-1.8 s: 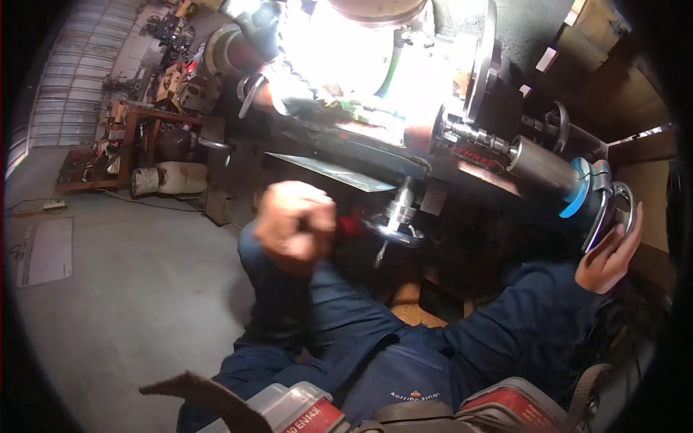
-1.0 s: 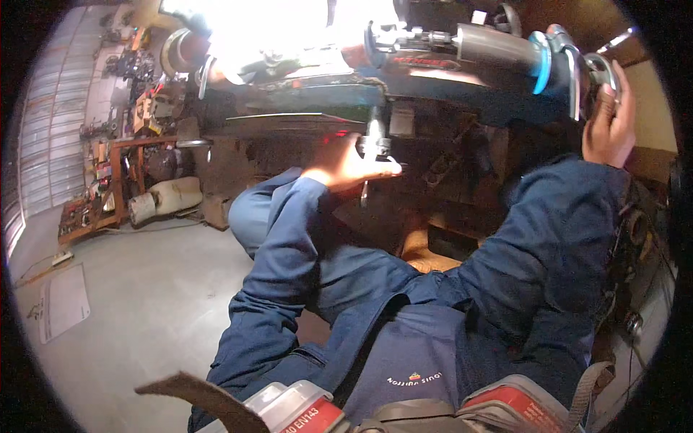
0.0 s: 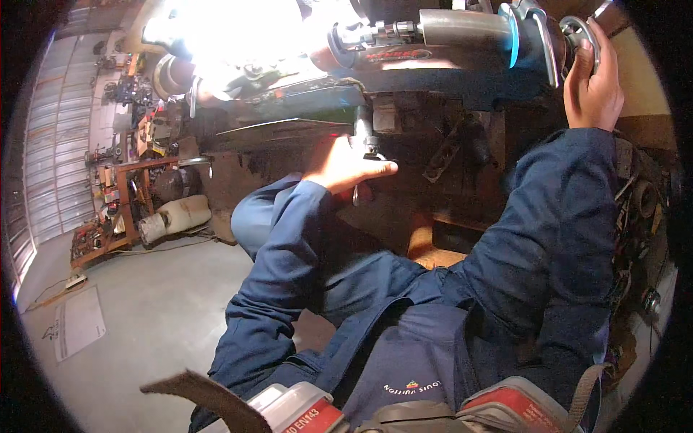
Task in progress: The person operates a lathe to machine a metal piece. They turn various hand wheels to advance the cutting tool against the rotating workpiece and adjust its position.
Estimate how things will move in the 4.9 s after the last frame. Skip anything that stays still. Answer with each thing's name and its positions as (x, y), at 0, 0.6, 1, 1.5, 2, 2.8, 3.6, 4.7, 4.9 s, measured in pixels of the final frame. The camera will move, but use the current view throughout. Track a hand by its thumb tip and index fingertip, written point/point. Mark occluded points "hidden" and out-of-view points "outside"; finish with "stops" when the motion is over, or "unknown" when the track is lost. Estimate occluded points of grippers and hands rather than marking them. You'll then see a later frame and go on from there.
left hand: (391, 170)/(371, 160) (385, 169)/(367, 163) (385, 167)/(368, 162) (383, 166)/(367, 161) (369, 168)/(365, 148) (362, 168)/(366, 146) (349, 170)/(366, 146) (346, 163)/(359, 141) (333, 174)/(334, 143)

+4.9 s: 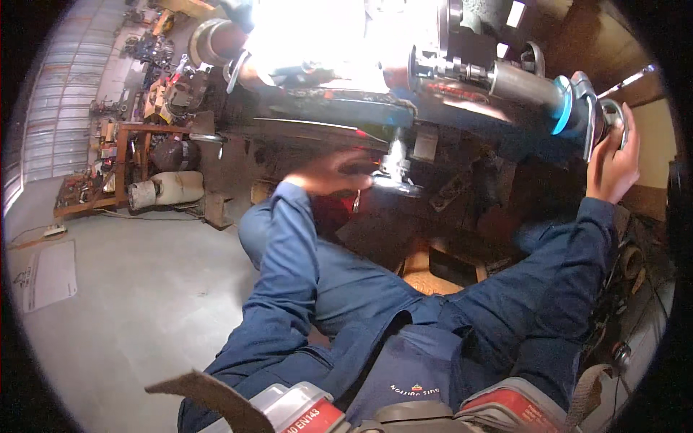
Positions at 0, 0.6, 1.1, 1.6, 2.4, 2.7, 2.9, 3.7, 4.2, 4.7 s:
left hand: (361, 186)/(364, 155) (253, 41)/(244, 36) (256, 43)/(249, 31) (253, 42)/(247, 31) (251, 41)/(245, 34) (250, 41)/(243, 35) (252, 41)/(246, 36) (251, 44)/(246, 43) (252, 45)/(247, 46) (247, 50)/(243, 53)
right hand: (620, 119)/(624, 104) (615, 108)/(616, 97) (622, 139)/(630, 129) (620, 112)/(622, 101) (622, 135)/(630, 129) (621, 114)/(623, 106) (616, 104)/(615, 97) (602, 146)/(626, 144) (623, 139)/(632, 125) (623, 117)/(622, 104)

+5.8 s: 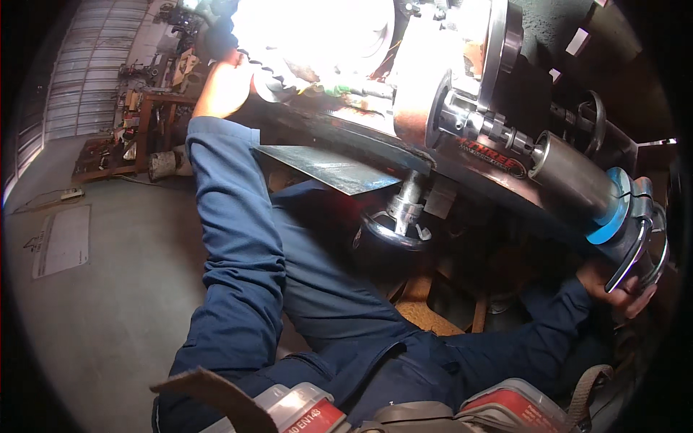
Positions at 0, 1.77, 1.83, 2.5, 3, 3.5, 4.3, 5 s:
left hand: (249, 56)/(249, 63) (245, 69)/(245, 67) (245, 69)/(246, 67) (244, 71)/(244, 73) (241, 69)/(239, 71) stops
right hand: (636, 262)/(649, 278) (652, 264)/(661, 262) (644, 264)/(656, 267) (660, 256)/(662, 240) unknown

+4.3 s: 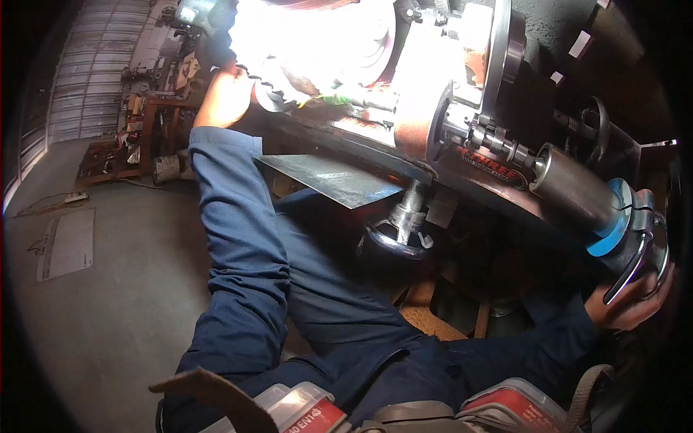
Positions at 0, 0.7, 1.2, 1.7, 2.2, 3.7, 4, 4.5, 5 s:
left hand: (246, 67)/(249, 68) (245, 72)/(250, 63) (245, 75)/(251, 67) (249, 70)/(251, 66) (250, 67)/(250, 67) (246, 71)/(250, 72) (257, 62)/(256, 66) (263, 59)/(264, 54) (275, 59)/(274, 53)

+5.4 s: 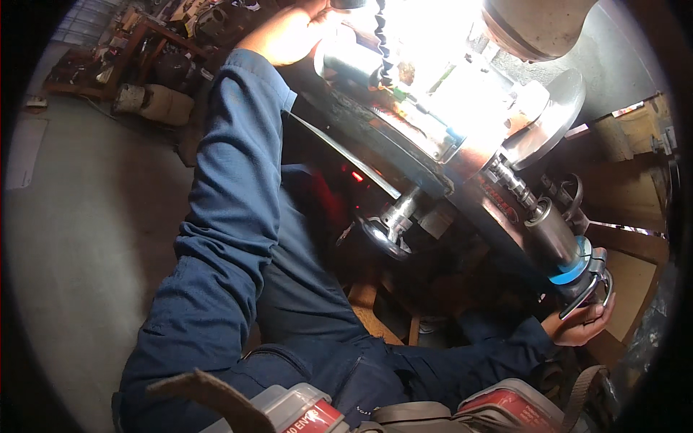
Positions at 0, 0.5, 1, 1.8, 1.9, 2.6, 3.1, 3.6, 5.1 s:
left hand: (339, 27)/(332, 20) (323, 24)/(321, 21) (325, 15)/(322, 11) (325, 22)/(317, 22) (331, 22)/(322, 25) (317, 24)/(316, 20) (318, 24)/(328, 17) (327, 21)/(330, 9) (318, 28)/(317, 27)
right hand: (605, 309)/(614, 295) (614, 273)/(615, 265) (605, 307)/(614, 296) (601, 312)/(611, 302) (608, 305)/(615, 292) (587, 319)/(602, 315) (588, 316)/(603, 309) (575, 319)/(595, 319) (608, 285)/(613, 273)

